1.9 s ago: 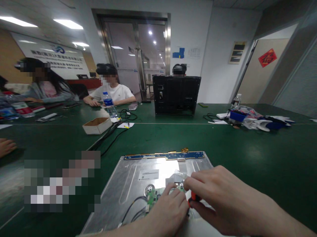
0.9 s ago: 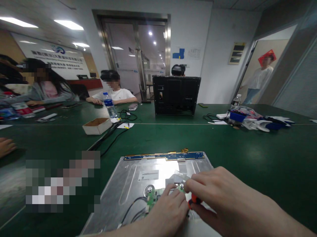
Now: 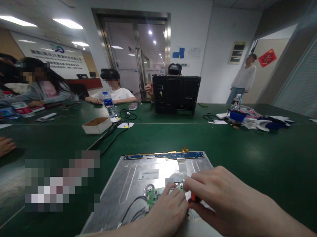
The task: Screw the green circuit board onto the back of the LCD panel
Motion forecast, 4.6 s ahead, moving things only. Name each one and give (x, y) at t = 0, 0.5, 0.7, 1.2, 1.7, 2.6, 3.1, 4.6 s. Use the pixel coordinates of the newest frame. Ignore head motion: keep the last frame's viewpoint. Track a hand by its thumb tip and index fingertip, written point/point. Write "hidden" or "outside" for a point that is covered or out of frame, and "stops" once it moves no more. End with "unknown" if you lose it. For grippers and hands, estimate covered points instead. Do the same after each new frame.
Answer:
orange and black screwdriver: (194, 197) (195, 197) (195, 197) (194, 197) (194, 197) (196, 196) (199, 195) (225, 199)
metal-backed LCD panel: (155, 194) (155, 194) (155, 194) (155, 194) (155, 194) (155, 194) (155, 194) (176, 195)
left hand: (190, 213)/(190, 204) (189, 212)/(188, 205) (189, 211)/(189, 204) (190, 214)/(190, 204) (189, 209)/(190, 202) (189, 210)/(189, 205) (188, 218)/(187, 208) (118, 221)/(124, 194)
right hand: (195, 202)/(192, 203) (196, 201)/(192, 202) (196, 201)/(193, 202) (194, 200)/(191, 200) (195, 200)/(192, 200) (193, 200)/(194, 199) (197, 200)/(196, 198) (218, 194)/(215, 192)

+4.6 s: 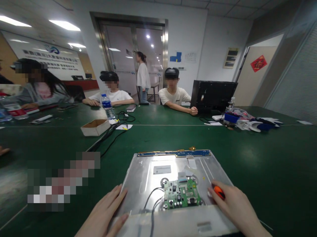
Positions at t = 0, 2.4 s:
orange and black screwdriver: (218, 192) (266, 166)
metal-backed LCD panel: (174, 190) (262, 170)
left hand: (121, 215)/(126, 191) (261, 205)/(232, 165)
right hand: (212, 187)/(210, 186) (261, 165)/(259, 165)

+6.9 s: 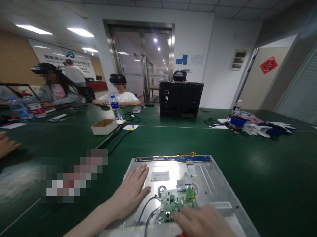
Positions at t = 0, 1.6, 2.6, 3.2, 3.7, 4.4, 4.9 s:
orange and black screwdriver: (183, 234) (194, 186) (163, 172) (141, 200) (138, 202) (155, 172) (191, 191)
metal-backed LCD panel: (176, 194) (166, 193) stops
left hand: (149, 188)/(150, 170) (149, 178)/(148, 182) (146, 177)/(147, 180) (147, 178)/(147, 180) (146, 179)/(147, 180) (144, 177)/(144, 177) (144, 191)/(146, 190)
right hand: (184, 231)/(180, 216) (192, 188)/(189, 189) (164, 174)/(161, 175) (140, 206)/(137, 208) (138, 215)/(136, 219) (152, 178)/(151, 171) (190, 191)/(179, 185)

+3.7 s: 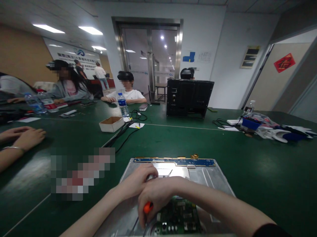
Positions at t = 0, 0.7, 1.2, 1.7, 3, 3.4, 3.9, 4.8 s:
orange and black screwdriver: (148, 207) (165, 174) (205, 200) (210, 221) (213, 205) (209, 206) (209, 206) (264, 193)
green circuit board: (177, 218) (177, 218) (177, 218) (180, 210) (180, 212) stops
left hand: (155, 181)/(156, 183) (153, 179)/(153, 180) (154, 196)/(156, 194) (155, 206)/(164, 204) (158, 213)/(167, 200) (160, 215)/(169, 199) (161, 214)/(169, 200) (157, 176)/(157, 177)
right hand: (148, 222)/(146, 226) (162, 181)/(161, 173) (203, 199)/(191, 192) (198, 216)/(190, 205) (204, 233)/(195, 197) (202, 235)/(189, 197) (203, 236)/(189, 197) (245, 180)/(236, 172)

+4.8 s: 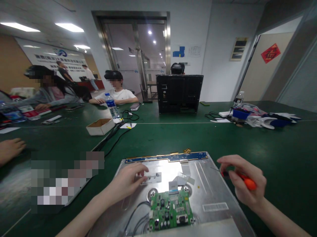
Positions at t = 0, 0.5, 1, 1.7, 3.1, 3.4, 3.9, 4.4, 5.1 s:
orange and black screwdriver: (245, 181) (215, 171) (209, 175) (208, 174) (158, 159) (153, 168) (152, 168) (151, 169) (148, 171)
left hand: (146, 176)/(147, 177) (149, 179)/(148, 184) (151, 192)/(150, 195) (151, 197)/(152, 200) (151, 199)/(152, 199) (150, 199)/(152, 198) (149, 197)/(152, 197) (149, 197)/(151, 196) (149, 197)/(149, 197)
right hand: (229, 170)/(220, 163) (215, 153)/(210, 164) (209, 156)/(204, 168) (208, 156)/(203, 169) (151, 169)/(155, 150) (147, 180)/(148, 161) (145, 180)/(147, 161) (145, 180)/(146, 163) (149, 183)/(138, 164)

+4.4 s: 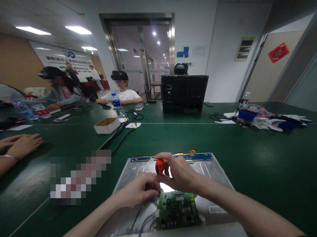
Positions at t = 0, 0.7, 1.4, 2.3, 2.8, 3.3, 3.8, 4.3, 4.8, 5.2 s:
right hand: (153, 179)/(154, 162) (158, 181)/(148, 162) (156, 177)/(151, 163) (161, 175)/(151, 161) (159, 179)/(152, 165) (158, 176)/(154, 163) (162, 172)/(153, 162) (158, 176)/(159, 165) (163, 179)/(154, 166) (161, 179)/(156, 167)

